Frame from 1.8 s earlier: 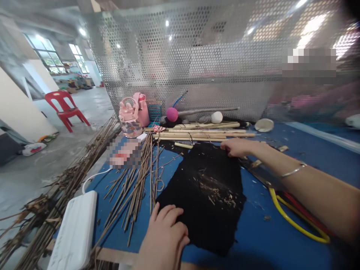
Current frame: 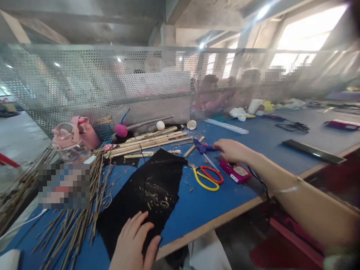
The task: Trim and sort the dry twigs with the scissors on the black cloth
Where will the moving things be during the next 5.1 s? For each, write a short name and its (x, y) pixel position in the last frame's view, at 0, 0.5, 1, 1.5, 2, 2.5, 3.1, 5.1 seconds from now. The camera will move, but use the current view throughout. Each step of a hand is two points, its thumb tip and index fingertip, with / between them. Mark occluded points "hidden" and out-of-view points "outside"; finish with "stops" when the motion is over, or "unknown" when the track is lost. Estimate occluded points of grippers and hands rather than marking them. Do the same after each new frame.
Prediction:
black cloth: (146, 199) (131, 201) (128, 196) (128, 196) (128, 196) (128, 196) (163, 163) (156, 196)
blue glue gun: (202, 147) (202, 137) (201, 136) (192, 135) (192, 135) (194, 136) (190, 137) (190, 137)
left hand: (154, 240)/(152, 225) (153, 245)/(153, 229) (156, 246)/(154, 231) (169, 188)/(166, 188) (170, 140)/(168, 139) (179, 141)/(177, 140) (176, 184)/(167, 180) (153, 225)/(147, 211)
right hand: (221, 154)/(214, 151) (201, 143)/(201, 140) (202, 144)/(200, 135) (200, 142)/(199, 136) (199, 138)/(199, 135) (200, 139)/(200, 134) (184, 161)/(183, 158) (149, 147)/(144, 139)

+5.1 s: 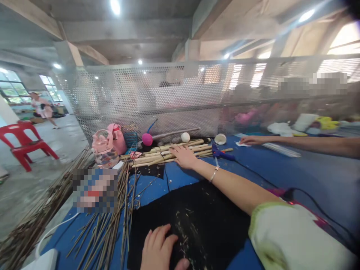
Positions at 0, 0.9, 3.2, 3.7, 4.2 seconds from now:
scissors with red and yellow handles: hidden (244, 198) (242, 197) (248, 194) (256, 168)
left hand: (184, 261)/(175, 239) (153, 191)/(152, 189) unknown
right hand: (176, 160)/(171, 151) (268, 219)/(259, 211) unknown

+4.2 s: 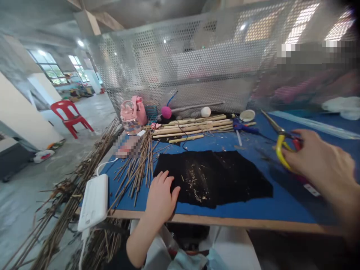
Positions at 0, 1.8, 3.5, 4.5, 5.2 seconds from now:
scissors with red and yellow handles: (284, 143) (211, 158) (220, 162) (258, 214) (269, 197)
bundle of long dry twigs: hidden (50, 193) hidden (200, 161) (202, 164)
left hand: (177, 187)/(174, 178) (57, 170)/(57, 192) unknown
right hand: (278, 146)/(291, 132) (209, 158)/(205, 150) (212, 162)/(213, 154) (241, 182)/(229, 203) (264, 192)/(244, 172)

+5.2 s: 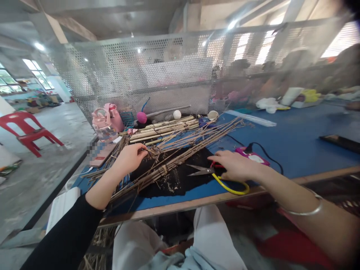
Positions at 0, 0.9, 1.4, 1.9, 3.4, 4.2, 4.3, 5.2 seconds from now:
scissors with red and yellow handles: (220, 175) (219, 174) (219, 174) (219, 174) (228, 175) (196, 162) (193, 161) (186, 160)
left hand: (146, 151)/(147, 150) (154, 178)/(149, 161) (154, 178)/(149, 161) (148, 167)/(148, 165) (154, 172)/(153, 172) (157, 178)/(155, 172) stops

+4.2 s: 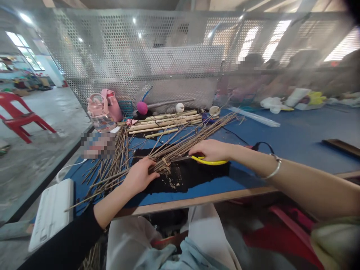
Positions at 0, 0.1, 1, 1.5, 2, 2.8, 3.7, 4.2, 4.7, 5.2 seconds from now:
scissors with red and yellow handles: (202, 160) (200, 158) (193, 157) (232, 172) (248, 172) (248, 172) (248, 172) (248, 172) (228, 172) (233, 189)
bundle of long dry twigs: (170, 154) (169, 154) (169, 151) (175, 147) (172, 151) (170, 151) (169, 153) (166, 158) (168, 152) (168, 154)
straw tie: (165, 164) (165, 164) (164, 163) (165, 162) (165, 161) (164, 150) (161, 134) (213, 237) hidden hidden
left hand: (158, 174)/(156, 167) (159, 174)/(157, 167) (158, 175)/(157, 167) (159, 161)/(161, 161) (160, 162)/(168, 158) (163, 152)/(163, 155) (159, 136)/(155, 139) (208, 238)/(217, 237) (154, 168)/(153, 168) (156, 174)/(155, 173)
right hand: (198, 159)/(191, 159) (197, 158)/(189, 159) (192, 154)/(189, 155) (231, 171)/(228, 168) (179, 160)/(171, 155) (178, 158)/(173, 154) (178, 158)/(172, 146) (212, 179)/(205, 181) (230, 173)/(224, 165) (227, 202)/(211, 188)

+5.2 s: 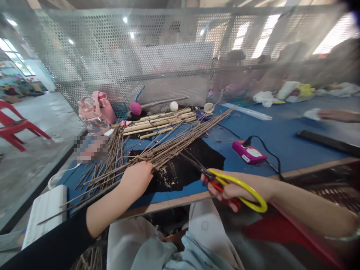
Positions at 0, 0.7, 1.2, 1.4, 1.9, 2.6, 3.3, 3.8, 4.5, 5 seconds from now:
scissors with red and yellow handles: (224, 184) (202, 177) (197, 176) (197, 176) (196, 175) (193, 170) (218, 172) (224, 163) (213, 181) (201, 181)
left hand: (151, 174)/(150, 173) (155, 171)/(151, 169) (157, 170)/(154, 167) (158, 173)/(157, 172) (158, 174)/(158, 174) (158, 174)/(156, 176) (158, 173)/(156, 171) (174, 161)/(169, 161) (156, 174)/(154, 169) (156, 172)/(157, 170)
right hand: (220, 197)/(204, 184) (186, 163)/(191, 181) (183, 163)/(189, 178) (181, 164)/(188, 179) (177, 165)/(186, 180) (173, 164)/(186, 178) (197, 164)/(204, 177) (202, 156)/(208, 168) (197, 166)/(201, 187) (190, 164)/(201, 195)

